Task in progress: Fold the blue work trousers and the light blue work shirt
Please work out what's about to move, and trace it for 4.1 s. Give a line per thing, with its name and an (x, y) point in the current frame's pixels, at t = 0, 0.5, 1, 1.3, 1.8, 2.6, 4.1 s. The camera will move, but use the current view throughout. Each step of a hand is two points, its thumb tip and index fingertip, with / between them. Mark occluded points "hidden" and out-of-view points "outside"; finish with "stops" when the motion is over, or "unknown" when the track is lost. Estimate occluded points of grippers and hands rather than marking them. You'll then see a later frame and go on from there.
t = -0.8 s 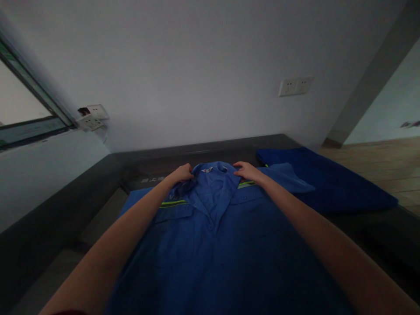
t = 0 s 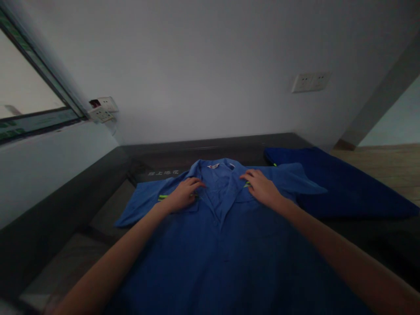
light blue work shirt: (223, 241) (225, 242) (223, 255) (225, 251) (223, 253) (222, 251) (224, 256)
left hand: (193, 192)/(205, 186) (208, 187)/(207, 179) (201, 190)/(204, 187) (211, 196)/(212, 191) stops
right hand: (251, 184)/(240, 178) (235, 185)/(235, 182) (231, 179)/(232, 176) (228, 181)/(228, 177) (213, 193)/(221, 180) (222, 188)/(220, 185) (222, 193)/(217, 189)

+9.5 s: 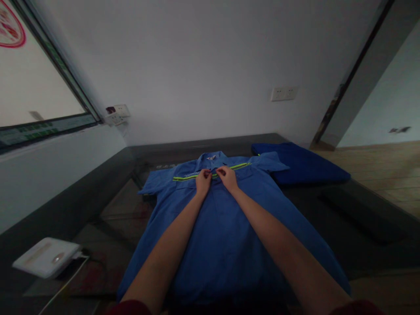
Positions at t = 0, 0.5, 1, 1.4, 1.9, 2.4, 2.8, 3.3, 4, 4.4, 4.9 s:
left hand: (211, 175)/(211, 172) (209, 172)/(209, 171) (208, 172)/(208, 171) (208, 174)/(210, 172) (211, 180)/(213, 174) (212, 177)/(212, 171) (211, 176)/(212, 170) (209, 185)/(214, 181) (210, 188)/(213, 186) (214, 189)/(212, 188) (215, 186)/(214, 186)
right hand: (217, 172)/(215, 172) (218, 174)/(211, 171) (218, 175)/(211, 171) (219, 175)/(214, 170) (221, 176)/(218, 171) (219, 177)/(216, 172) (218, 175)/(215, 170) (218, 182)/(216, 179) (219, 190)/(216, 185) (220, 185)/(218, 183) (219, 182)/(215, 180)

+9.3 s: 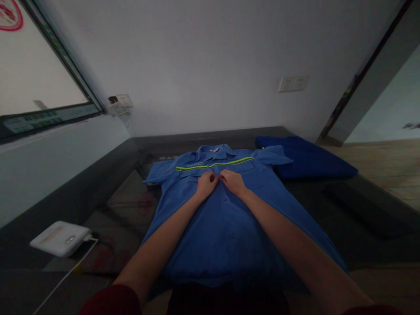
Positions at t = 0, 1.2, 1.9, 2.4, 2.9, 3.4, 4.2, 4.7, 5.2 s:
left hand: (217, 178)/(215, 181) (217, 180)/(214, 182) (217, 180)/(215, 178) (217, 179)/(216, 178) (218, 180)/(216, 179) (215, 176)/(216, 177) (209, 181)/(210, 173) (216, 180)/(219, 176) (214, 196)/(215, 197)
right hand: (220, 178)/(220, 179) (219, 176)/(221, 178) (220, 175)/(221, 177) (220, 175)/(222, 177) (220, 175)/(221, 177) (225, 170)/(225, 171) (230, 176)/(228, 169) (226, 182)/(222, 180) (217, 210)/(222, 202)

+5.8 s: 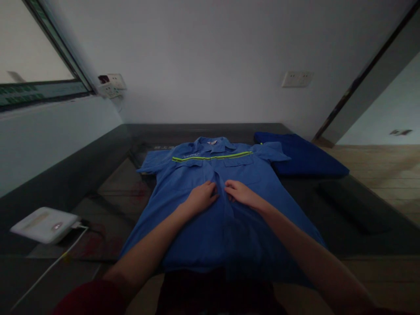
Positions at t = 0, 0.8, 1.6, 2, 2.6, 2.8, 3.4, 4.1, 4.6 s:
left hand: (218, 196)/(216, 194) (219, 192)/(218, 191) (223, 192)/(219, 191) (221, 192)/(218, 192) (218, 189)/(218, 189) (220, 186)/(220, 187) (219, 189)/(219, 191) (217, 190)/(219, 193) (221, 189)/(217, 193)

